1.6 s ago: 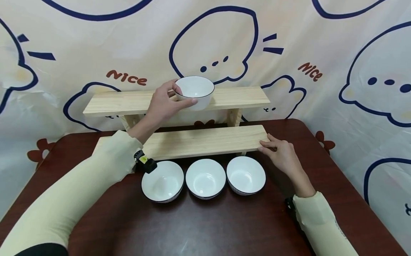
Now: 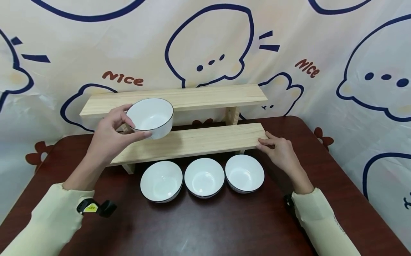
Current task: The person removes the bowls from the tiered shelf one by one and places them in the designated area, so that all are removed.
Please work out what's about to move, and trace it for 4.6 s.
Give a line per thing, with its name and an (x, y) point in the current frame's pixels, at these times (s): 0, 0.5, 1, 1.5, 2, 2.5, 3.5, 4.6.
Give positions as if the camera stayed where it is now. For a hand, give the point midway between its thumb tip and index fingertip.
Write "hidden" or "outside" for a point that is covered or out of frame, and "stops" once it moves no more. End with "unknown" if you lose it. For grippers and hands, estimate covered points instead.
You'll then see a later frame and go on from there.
white bowl with dark rim: (150, 118) (139, 131) (128, 143) (118, 156) (114, 169) (113, 183) (117, 188) (119, 189)
left hand: (137, 130) (126, 145) (115, 157) (105, 174) (99, 188) (96, 204) (101, 206) (104, 207)

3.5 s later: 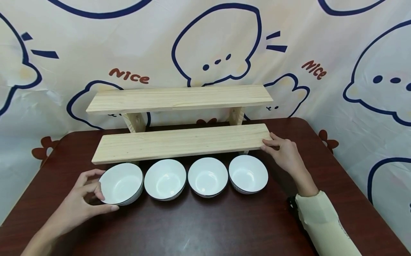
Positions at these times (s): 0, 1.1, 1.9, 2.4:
left hand: (105, 202) (108, 203) (108, 205) (116, 189)

